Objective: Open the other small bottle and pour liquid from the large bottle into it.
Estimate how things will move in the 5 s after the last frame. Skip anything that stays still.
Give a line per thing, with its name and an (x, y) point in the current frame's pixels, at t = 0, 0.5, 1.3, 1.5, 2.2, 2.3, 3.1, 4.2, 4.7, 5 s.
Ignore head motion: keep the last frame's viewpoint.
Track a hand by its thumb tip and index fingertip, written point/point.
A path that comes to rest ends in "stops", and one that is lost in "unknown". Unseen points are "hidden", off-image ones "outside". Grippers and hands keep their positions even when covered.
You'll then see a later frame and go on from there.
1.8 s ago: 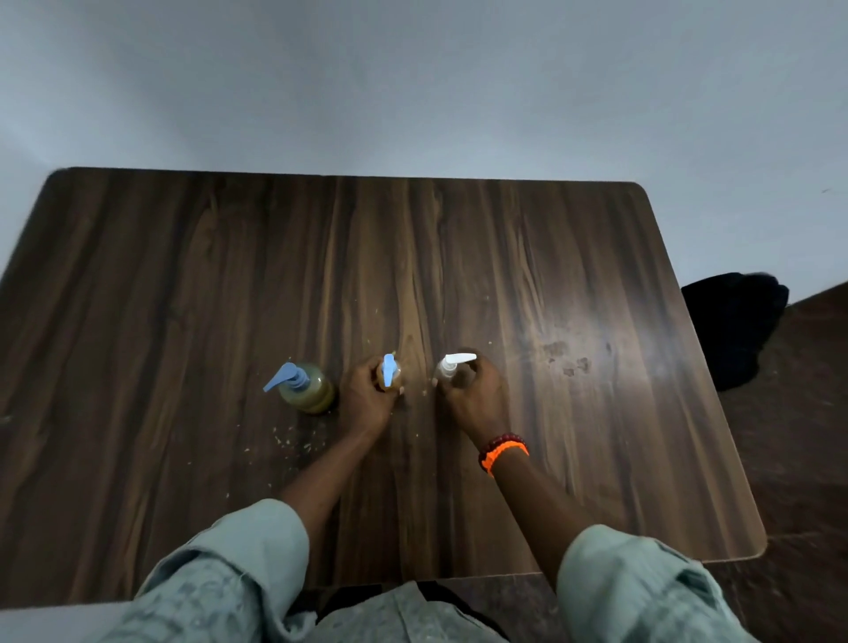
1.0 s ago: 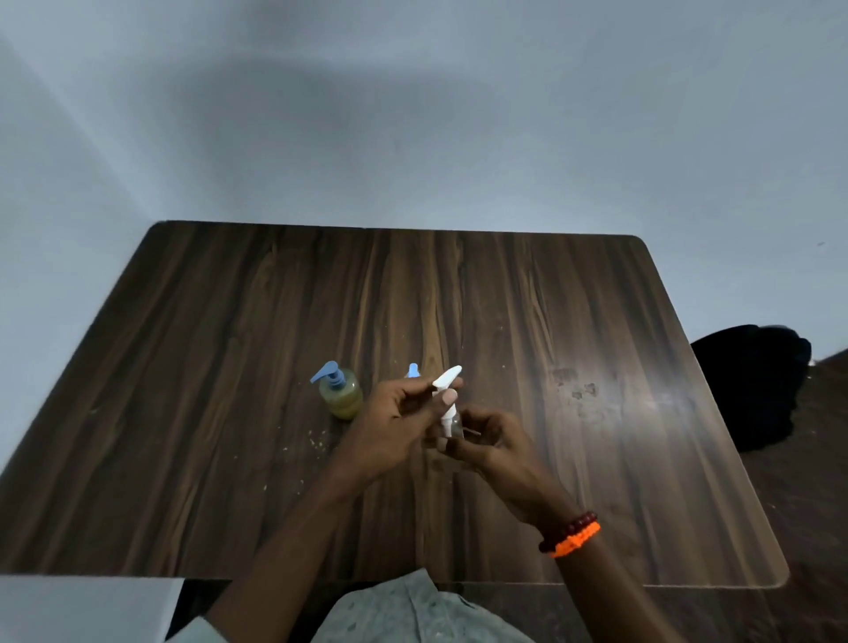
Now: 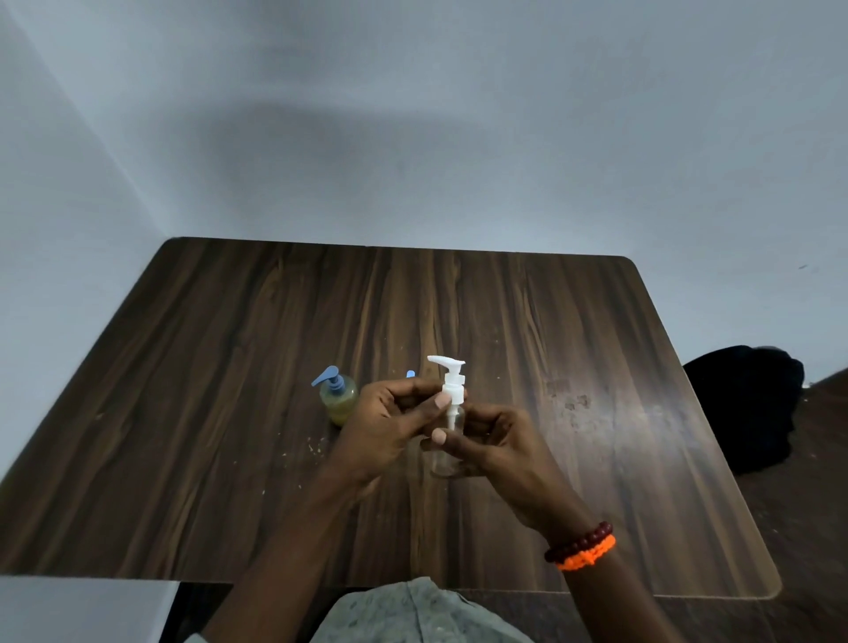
small clear bottle: (448, 448) (457, 442) (451, 449) (467, 451) (464, 457) (464, 458) (419, 431) (415, 424) (410, 419) (407, 413)
white pump head with tube: (453, 392) (462, 393) (394, 365) (371, 399) (360, 471) (349, 461) stops
large bottle with blue pump: (339, 399) (339, 399) (339, 399) (339, 399) (339, 399) (339, 399) (329, 405) (316, 402) (323, 456) (324, 495)
left hand: (450, 396)/(454, 385) (462, 391)/(470, 377) (396, 353)/(389, 345) (369, 381)/(369, 386) (378, 470)/(349, 464) (368, 458)/(334, 448) (359, 409)/(325, 407) (355, 411)/(338, 388) (349, 404)/(343, 368) (345, 428)/(340, 377)
right hand: (440, 432)/(432, 417) (447, 435)/(440, 423) (439, 453)/(437, 430) (452, 454)/(451, 430) (451, 462)/(453, 441) (449, 461)/(451, 445) (404, 435)/(410, 416) (400, 426)/(404, 406) (397, 422)/(402, 397) (397, 417)/(398, 397)

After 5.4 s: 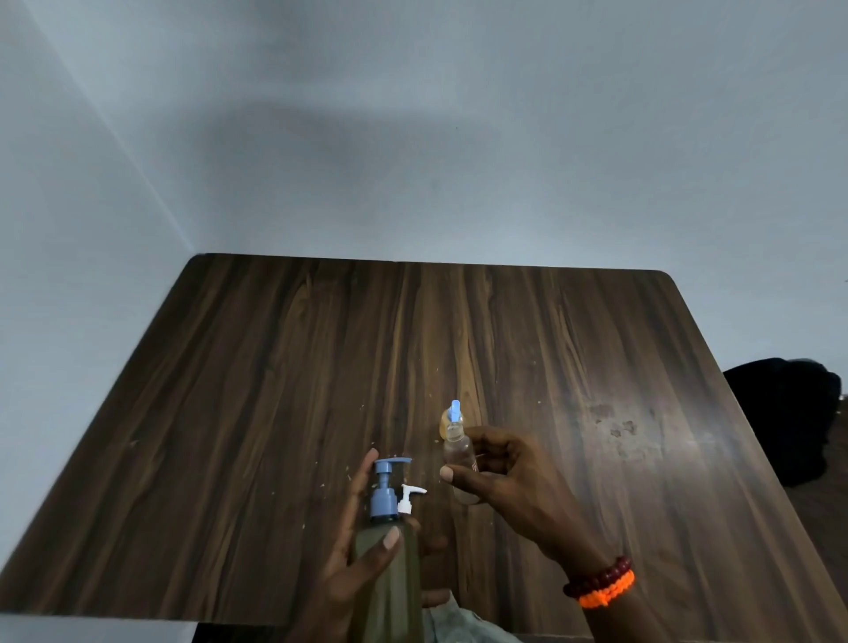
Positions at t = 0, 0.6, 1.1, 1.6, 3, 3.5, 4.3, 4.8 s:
small clear bottle: (461, 463) (449, 475) (450, 497) (441, 511) (443, 519) (447, 514) (438, 470) (442, 465)
large bottle with blue pump: (387, 573) (376, 499) (383, 636) outside hidden outside (364, 542) (368, 537)
left hand: (407, 538)/(377, 457) (408, 451)/(402, 435) (372, 464)/(418, 534) (349, 522)/(414, 582) unknown
right hand: (451, 470)/(450, 444) (437, 485)/(436, 456) (438, 506)/(432, 480) (429, 521)/(423, 487) (429, 532)/(425, 497) (432, 525)/(430, 492) (428, 479)/(428, 451) (433, 473)/(432, 445)

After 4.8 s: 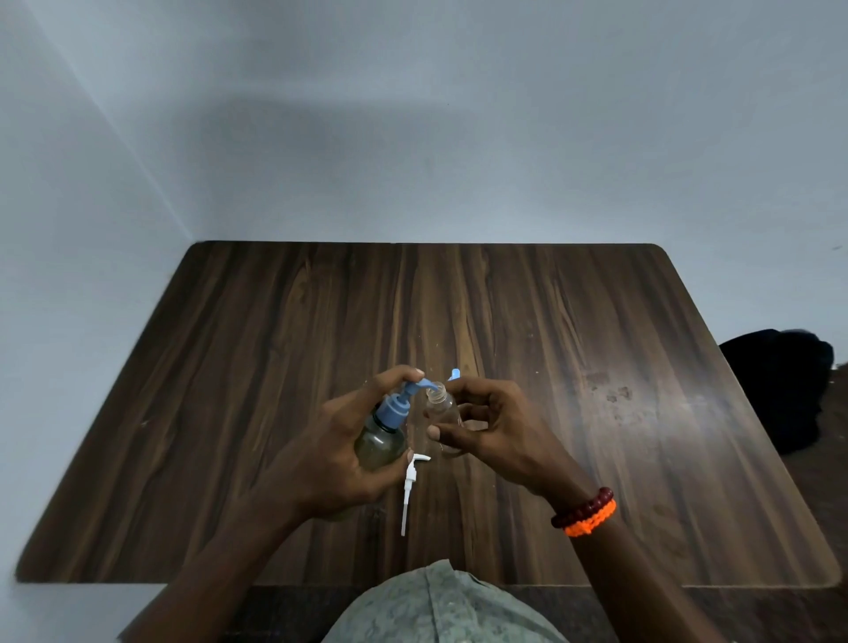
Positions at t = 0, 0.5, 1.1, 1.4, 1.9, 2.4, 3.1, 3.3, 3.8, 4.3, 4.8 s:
left hand: (415, 458)/(418, 374) (412, 461)/(419, 379) (414, 463)/(422, 377) (416, 467)/(427, 385) (423, 459)/(433, 378) (427, 456)/(437, 374) (422, 450)/(431, 350) (423, 453)/(436, 370) stops

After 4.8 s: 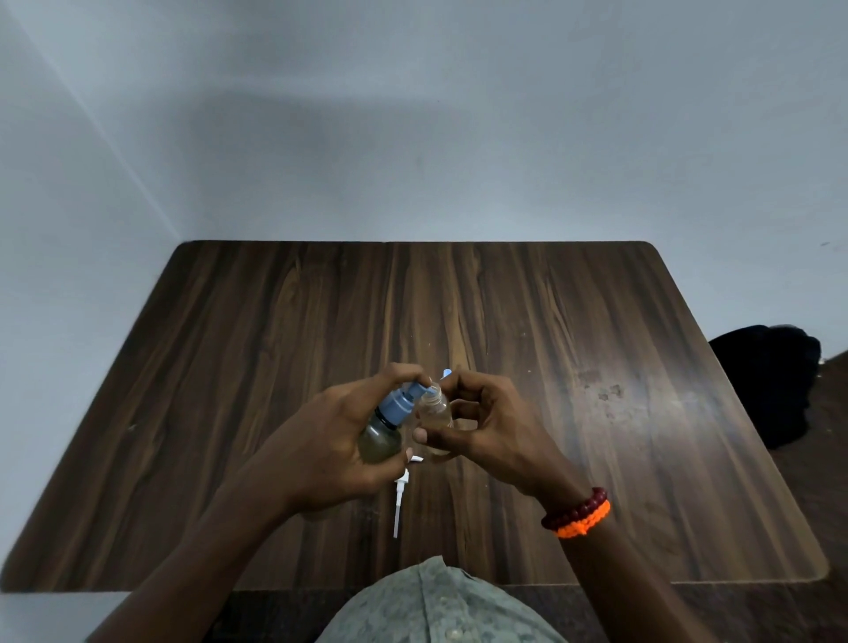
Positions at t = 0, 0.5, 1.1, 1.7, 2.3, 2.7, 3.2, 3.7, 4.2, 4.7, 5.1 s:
left hand: (417, 457)/(431, 372) (417, 452)/(431, 370) (413, 459)/(427, 365) (415, 459)/(428, 381) (413, 455)/(427, 367) (413, 452)/(428, 368) (417, 460)/(433, 364) (424, 463)/(441, 354) (425, 468)/(445, 377) (424, 467)/(439, 379) (427, 471)/(446, 378)

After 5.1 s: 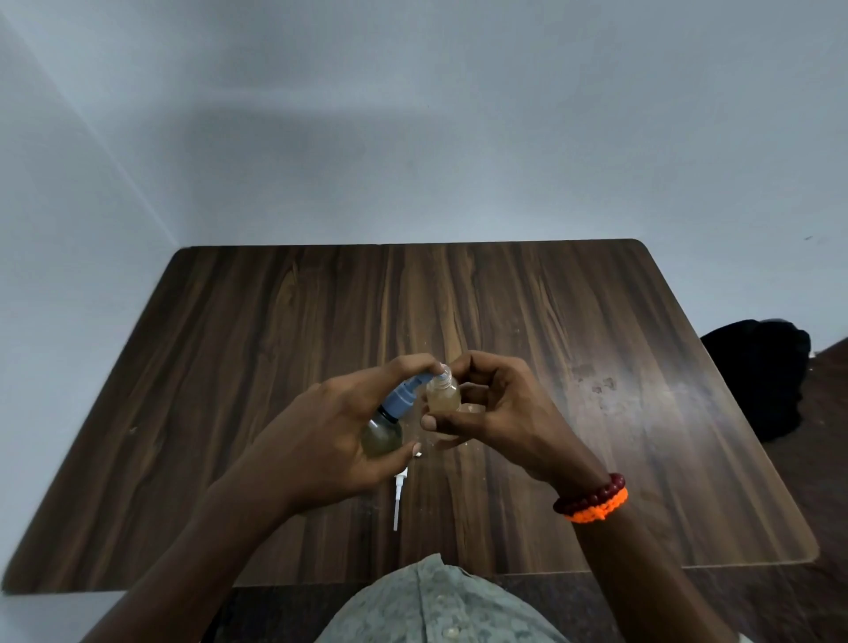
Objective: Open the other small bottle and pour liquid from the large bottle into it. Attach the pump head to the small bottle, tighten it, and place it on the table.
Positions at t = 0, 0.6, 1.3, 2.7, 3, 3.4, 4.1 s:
small clear bottle: (444, 403) (438, 409) (444, 407) (438, 403) (451, 397) (483, 403) (513, 391)
large bottle with blue pump: (382, 434) (381, 431) (380, 436) (372, 426) (358, 397) (383, 399) (377, 396)
left hand: (423, 452)/(439, 362) (419, 445)/(432, 368) (422, 451)/(434, 371) (406, 451)/(400, 325) (401, 424)/(359, 323) (415, 413)/(398, 353) (378, 416)/(390, 375)
right hand: (436, 416)/(442, 387) (429, 424)/(439, 394) (434, 423)/(441, 394) (428, 418)/(434, 387) (437, 415)/(446, 385) (468, 419)/(477, 393) (500, 410)/(504, 381)

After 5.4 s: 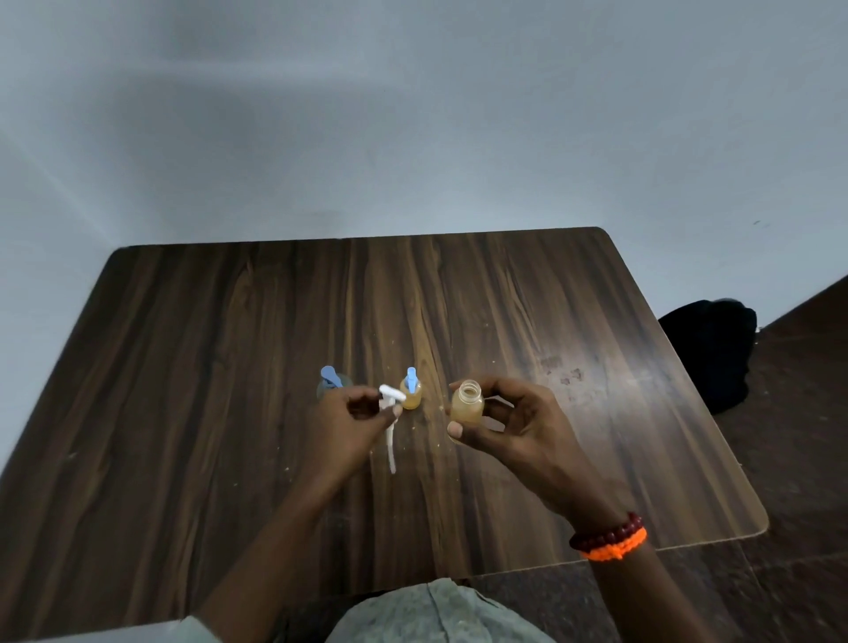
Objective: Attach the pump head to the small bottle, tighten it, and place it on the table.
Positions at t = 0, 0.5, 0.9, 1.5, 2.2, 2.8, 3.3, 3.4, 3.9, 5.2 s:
small clear bottle: (466, 410) (446, 406) (442, 406) (444, 396) (435, 401) (433, 393) (435, 387) (437, 383) (438, 398) (471, 367)
white pump head with tube: (390, 415) (420, 315) (442, 348) (453, 364) (440, 360) (437, 352) (433, 345) (432, 343) (432, 352) (485, 345)
left hand: (401, 412)/(398, 398) (417, 324)/(406, 286) (446, 358)/(440, 332) (444, 370)/(448, 330) (457, 380)/(438, 297) (444, 367)/(417, 294) (449, 364)/(426, 304) (441, 357)/(425, 307) (428, 366)/(425, 302) (447, 354)/(434, 307)
right hand: (456, 429)/(455, 395) (435, 426)/(435, 393) (431, 424)/(433, 387) (435, 408)/(433, 367) (426, 403)/(423, 365) (425, 399)/(421, 359) (428, 394)/(427, 358) (428, 395)/(432, 357) (438, 400)/(429, 369) (467, 368)/(471, 353)

